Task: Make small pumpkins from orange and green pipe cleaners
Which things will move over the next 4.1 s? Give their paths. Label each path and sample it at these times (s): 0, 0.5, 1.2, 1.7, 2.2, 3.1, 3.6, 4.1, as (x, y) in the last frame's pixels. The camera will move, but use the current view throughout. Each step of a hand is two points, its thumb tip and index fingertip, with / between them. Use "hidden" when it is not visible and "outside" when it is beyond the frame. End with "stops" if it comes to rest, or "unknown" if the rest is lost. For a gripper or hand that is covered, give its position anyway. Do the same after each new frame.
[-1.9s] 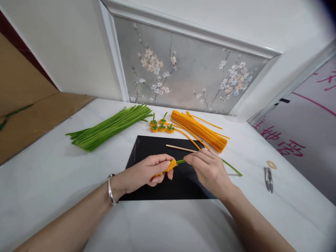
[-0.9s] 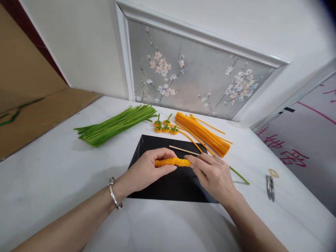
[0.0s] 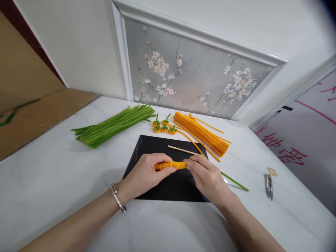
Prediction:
orange coil threaded on a green pipe cleaner: (173, 165) (173, 162) (178, 161) (176, 160) (178, 163) (177, 163) (176, 163) (181, 165)
left hand: (174, 167)/(174, 167) (173, 165)/(173, 164) (174, 169)/(174, 156) (172, 165)/(175, 159) (173, 167)/(177, 162) (173, 168)/(176, 161) (173, 168)/(174, 161) (173, 176)/(178, 163)
right hand: (192, 165)/(182, 162) (194, 165)/(190, 166) (196, 164)/(190, 162) (198, 161)/(192, 162) (193, 166)/(189, 160) (193, 165)/(189, 162) (196, 163)/(191, 166) (198, 161)/(193, 163)

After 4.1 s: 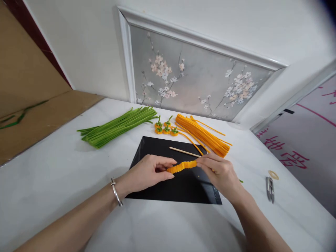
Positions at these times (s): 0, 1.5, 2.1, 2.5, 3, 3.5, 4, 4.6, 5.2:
left hand: (175, 176)/(180, 164) (179, 178)/(185, 170) (179, 172)/(179, 181) (182, 178)/(184, 169) (183, 174)/(186, 171) (183, 179)/(185, 167) (177, 172)/(178, 171) (176, 166)/(180, 157) (180, 169)/(180, 173)
right hand: (199, 162)/(194, 164) (200, 166)/(192, 168) (193, 171)/(187, 164) (192, 172)/(187, 169) (194, 170)/(187, 166) (202, 163)/(193, 163) (200, 165)/(191, 163) (190, 171)/(187, 158) (190, 170)/(187, 166)

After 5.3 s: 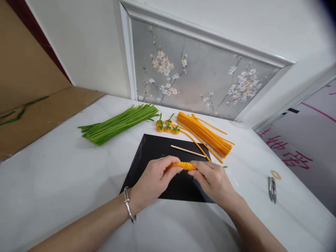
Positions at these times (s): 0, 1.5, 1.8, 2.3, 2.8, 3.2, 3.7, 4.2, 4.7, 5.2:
orange coil threaded on a green pipe cleaner: (183, 165) (170, 142) (176, 148) (180, 149) (175, 147) (176, 147) (178, 148) (175, 149) (177, 147) (168, 151)
left hand: (180, 166)/(182, 169) (165, 148)/(169, 138) (170, 157)/(175, 144) (180, 164)/(181, 153) (175, 154)/(175, 148) (177, 156)/(176, 150) (181, 161)/(178, 157) (176, 155)/(180, 156) (173, 151)/(181, 153) (179, 161)/(176, 158)
right hand: (191, 170)/(189, 167) (201, 165)/(190, 163) (193, 171)/(187, 171) (189, 175)/(183, 178) (192, 174)/(189, 180) (191, 174)/(189, 181) (189, 172)/(184, 176) (187, 172)/(185, 174) (185, 173)/(180, 171) (189, 171)/(186, 171)

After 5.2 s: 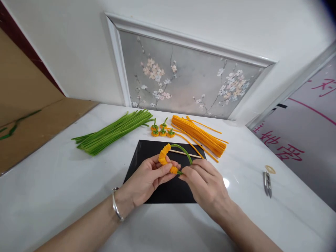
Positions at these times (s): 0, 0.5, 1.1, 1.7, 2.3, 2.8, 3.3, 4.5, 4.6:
orange coil threaded on a green pipe cleaner: (163, 157) (165, 159) (167, 160) (171, 165) (174, 167) (173, 165) (174, 164) (171, 165) (171, 165)
left hand: (174, 166)/(171, 163) (176, 166)/(174, 165) (177, 168)/(178, 165) (170, 159)/(171, 154) (172, 162)/(170, 155) (176, 167)/(171, 157) (172, 161)/(175, 159) (170, 162)/(170, 155) (170, 163)/(171, 155)
right hand: (184, 175)/(181, 175) (183, 175)/(180, 173) (182, 177)/(174, 175) (188, 180)/(179, 180) (186, 178)/(181, 178) (187, 181)/(181, 180) (186, 176)/(179, 170) (180, 180)/(183, 185) (180, 180)/(183, 186)

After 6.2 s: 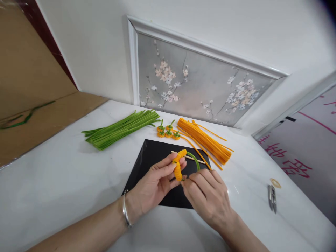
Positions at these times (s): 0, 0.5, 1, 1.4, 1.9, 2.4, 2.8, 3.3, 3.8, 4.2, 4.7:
orange coil threaded on a green pipe cleaner: (177, 166) (176, 165) (177, 166) (175, 166) (182, 173) (183, 181) (181, 176) (185, 180) (179, 176) stops
left hand: (175, 164)/(176, 154) (173, 162)/(175, 153) (175, 164)/(176, 155) (175, 165)/(176, 155) (183, 169)/(188, 170) (183, 180)/(180, 190) (182, 175)/(187, 176) (186, 173)/(186, 176) (181, 177)/(182, 166) (181, 178)/(183, 167) (180, 178)/(183, 175)
right hand: (187, 182)/(187, 188) (185, 180)/(184, 176) (184, 181)/(185, 191) (178, 181)/(182, 194) (194, 168)/(191, 165) (189, 174)/(185, 181) (204, 166)/(203, 172) (191, 174)/(187, 178) (187, 177)/(183, 178) (191, 174)/(186, 175) (188, 176)/(183, 177)

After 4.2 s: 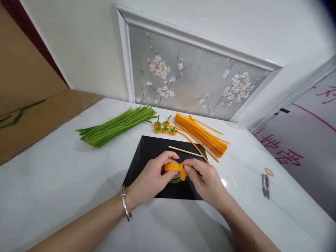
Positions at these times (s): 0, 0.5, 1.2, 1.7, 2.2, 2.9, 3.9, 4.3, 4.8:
orange coil threaded on a green pipe cleaner: (177, 168) (177, 170) (178, 168) (187, 160) (180, 163) (175, 161) (185, 177) (184, 177) (182, 172)
left hand: (177, 172)/(179, 161) (176, 172)/(179, 168) (176, 171)/(178, 164) (177, 161)/(178, 161) (173, 154)/(168, 163) (170, 151)/(165, 159) (180, 162)/(177, 170) (180, 158)/(177, 167) (181, 165)/(176, 177)
right hand: (187, 167)/(182, 169) (184, 169)/(180, 170) (184, 170)/(179, 162) (192, 161)/(189, 158) (190, 164)/(188, 172) (196, 163)/(193, 169) (184, 164)/(185, 168) (183, 166)/(182, 169) (183, 168)/(181, 166)

